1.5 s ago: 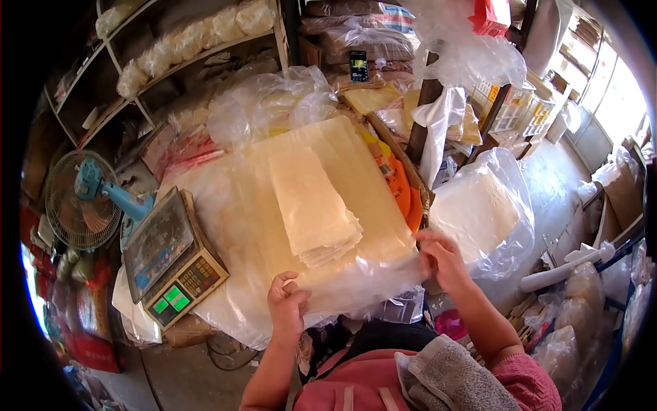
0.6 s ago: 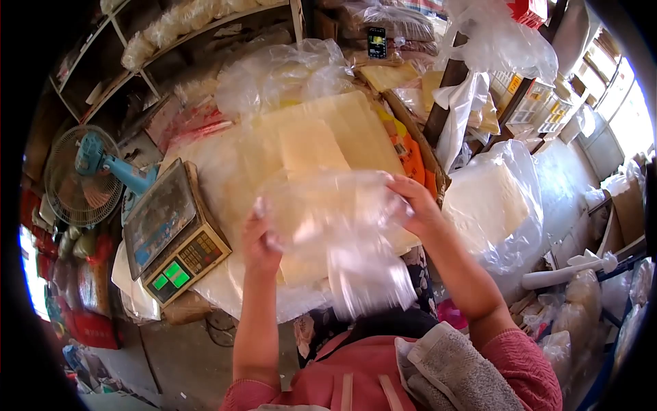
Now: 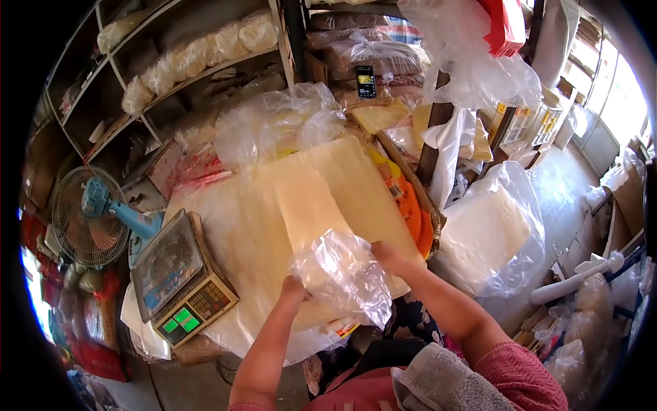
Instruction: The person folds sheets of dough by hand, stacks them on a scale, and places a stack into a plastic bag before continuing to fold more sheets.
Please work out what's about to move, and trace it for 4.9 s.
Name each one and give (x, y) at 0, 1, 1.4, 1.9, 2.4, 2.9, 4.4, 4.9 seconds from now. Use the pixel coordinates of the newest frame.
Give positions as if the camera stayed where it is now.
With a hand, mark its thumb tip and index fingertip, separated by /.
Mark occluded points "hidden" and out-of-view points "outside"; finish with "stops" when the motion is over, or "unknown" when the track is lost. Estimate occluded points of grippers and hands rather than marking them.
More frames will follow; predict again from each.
stack of folded dough sheets: (316, 224) (329, 231) (336, 227) (326, 229) (324, 203) (355, 248) (312, 232) (312, 232)
clear plastic bag: (341, 272) (350, 252) (354, 248) (327, 221) (324, 207) (354, 245) (320, 242) (315, 250)
left hand: (308, 274)/(313, 279) (324, 263)/(326, 254) (288, 232)/(280, 213) (306, 204)/(303, 194) (312, 233)/(317, 226) (298, 166)/(296, 163) (334, 319)/(334, 312) (334, 320)/(337, 318)
right hand: (363, 253)/(366, 257) (357, 245)/(347, 243) (355, 246)/(347, 244) (370, 221)/(360, 221) (370, 226)/(369, 230) (364, 171)/(365, 170) (344, 303)/(338, 299) (341, 331)/(352, 324)

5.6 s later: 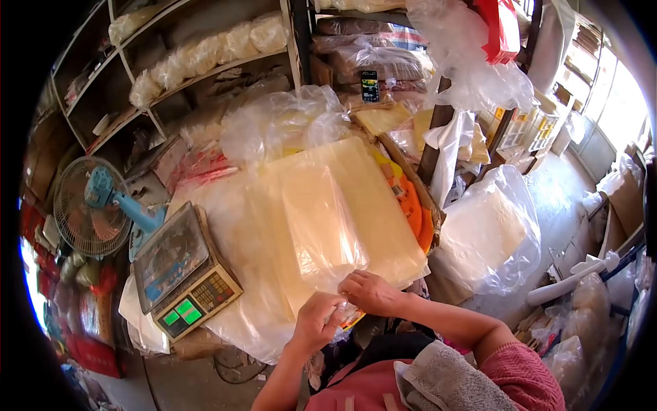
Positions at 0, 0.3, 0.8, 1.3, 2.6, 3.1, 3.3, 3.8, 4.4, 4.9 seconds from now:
stack of folded dough sheets: (322, 220) (322, 220) (322, 220) (322, 220) (457, 253) (481, 240) stops
clear plastic bag: (323, 228) (323, 225) (320, 227) (322, 228) (460, 250) (482, 239) stops
pale yellow dough sheet: hidden hidden hidden hidden (336, 226) (331, 247) (324, 242) (319, 234) (329, 229) (292, 243)
left hand: (338, 307)/(340, 300) (339, 294)/(338, 284) (338, 288)/(333, 288) (323, 282)/(322, 281) (310, 294)/(312, 292) (290, 327)/(289, 327) (263, 251)/(259, 237) (327, 280)/(314, 255) (312, 277)/(315, 254) (286, 273)/(258, 258)
right hand: (344, 297)/(343, 288) (348, 293)/(342, 287) (346, 284)/(343, 276) (349, 292)/(343, 280) (479, 257)/(480, 252) (410, 277)/(405, 275) (389, 226)/(392, 231) (364, 207)/(369, 201) (352, 253)/(347, 262) (354, 275)/(331, 260)

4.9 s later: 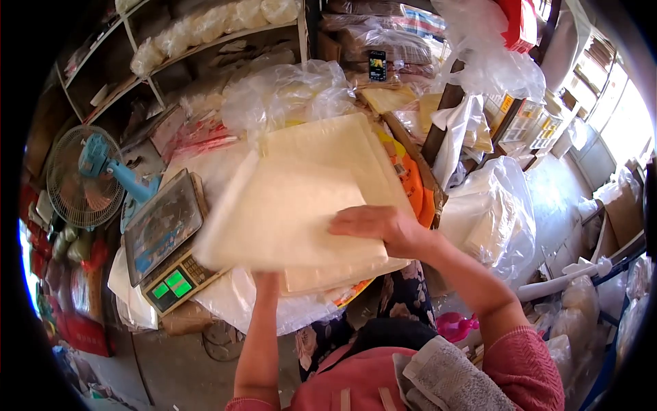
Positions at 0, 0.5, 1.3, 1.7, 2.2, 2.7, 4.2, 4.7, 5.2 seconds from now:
pale yellow dough sheet: (293, 211) (329, 239) (328, 219) (331, 209) (329, 216) (193, 214) (165, 229) stops
pale yellow dough sheet: hidden hidden hidden hidden hidden (330, 207) (329, 215) (324, 217) (309, 223)
left hand: (283, 244)/(254, 227) (300, 256)/(291, 243) (286, 229)/(282, 226) (323, 214)/(306, 195) (311, 225)/(293, 214) (198, 238)/(173, 218) (280, 241)/(274, 237) (315, 266)/(307, 237) (269, 242)/(238, 227)
right hand: (358, 246)/(336, 228) (372, 231)/(379, 232) (375, 215)/(378, 214) (363, 198)/(377, 203) (374, 213)/(373, 215) (356, 267)/(354, 262) (384, 214)/(388, 213) (360, 232)/(354, 212) (339, 243)/(315, 227)

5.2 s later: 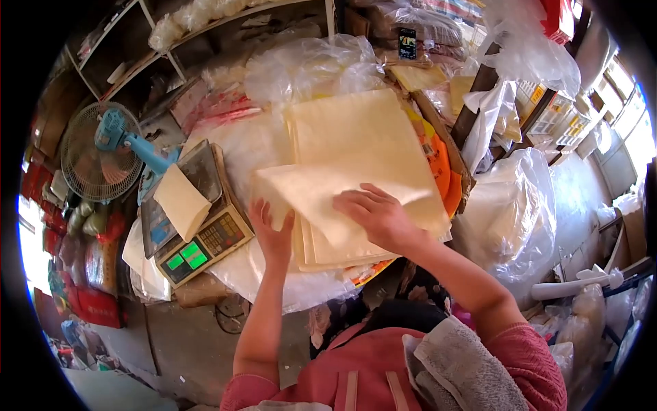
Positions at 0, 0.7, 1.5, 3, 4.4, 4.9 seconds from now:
pale yellow dough sheet: (334, 197) (351, 211) (349, 182) (180, 198) (189, 191) (189, 191)
pale yellow dough sheet: hidden hidden hidden (345, 171) (364, 178) (361, 166)
left hand: (290, 216)/(258, 198) (325, 223)/(307, 195) (318, 182)/(298, 164) (174, 209)/(165, 202) (273, 210)/(262, 192) (353, 248)/(347, 234)
right hand: (363, 220)/(341, 202) (385, 215)/(391, 200) (388, 180)/(398, 189) (382, 247)/(379, 229) (358, 257)/(354, 253) (359, 216)/(361, 211)

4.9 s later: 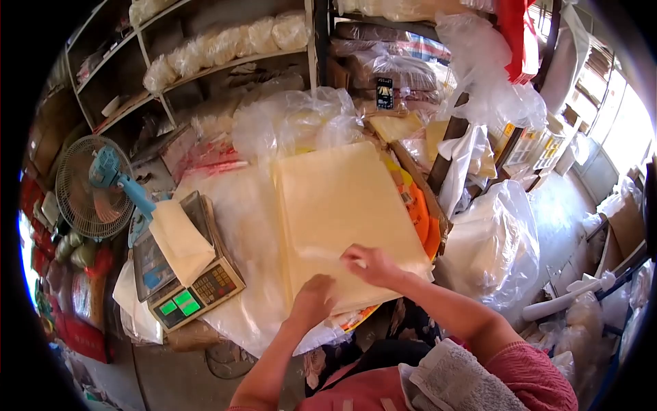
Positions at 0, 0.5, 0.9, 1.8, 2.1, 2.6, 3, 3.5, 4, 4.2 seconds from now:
pale yellow dough sheet: (344, 221) (353, 194) (350, 246) (342, 239) (340, 242) (314, 251) (342, 263) (344, 256) (343, 231) (343, 233)
left hand: (340, 296)/(334, 284) (342, 292)/(332, 267) (311, 308)/(317, 303) (333, 287)/(318, 261) (312, 286)/(312, 265) (288, 275)/(251, 256) (307, 273)/(297, 262) (310, 274)/(311, 258) (319, 229)/(308, 210) (326, 238)/(320, 221)
right hand: (344, 267)/(346, 263) (378, 237)/(364, 223) (402, 300)/(392, 294) (393, 233)/(399, 222) (370, 263)/(369, 243) (364, 275)/(343, 270) (383, 262)/(385, 261) (386, 276)/(373, 245) (377, 221)/(388, 211) (366, 229)/(368, 205)

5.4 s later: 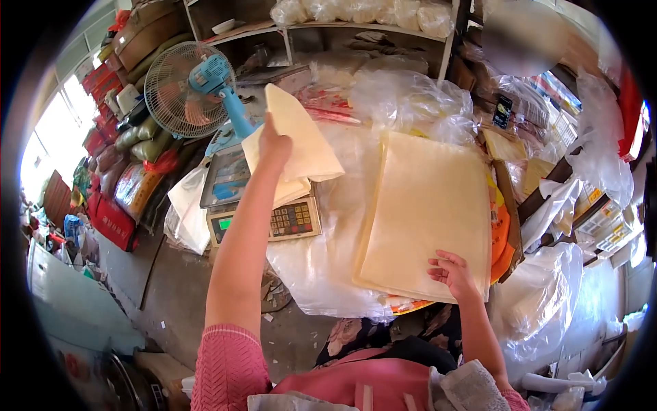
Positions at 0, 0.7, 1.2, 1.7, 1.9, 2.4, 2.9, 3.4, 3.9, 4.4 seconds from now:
pale yellow dough sheet: (303, 139) (275, 161) (275, 164) stops
pale yellow dough sheet: (429, 214) (429, 214) (429, 214) (432, 221) (434, 220) (446, 228) (428, 235) (417, 214) (416, 216) (456, 195)
left hand: (282, 138)/(267, 115) (259, 166)/(245, 151) (267, 159)/(256, 143) (279, 165)/(274, 147) (326, 220)/(335, 205) (385, 259)/(390, 235) (361, 252)/(362, 250) (399, 239)/(396, 211) (388, 244)/(401, 227) (418, 271)/(411, 228)
right hand: (441, 259)/(438, 253) (437, 272)/(433, 269) (436, 272)/(433, 268) (402, 285)/(401, 278) (406, 281)/(404, 276) (438, 293)/(434, 287) (479, 292)/(474, 277) (466, 226)/(470, 232) (437, 253)/(437, 241) (475, 226)/(476, 210)

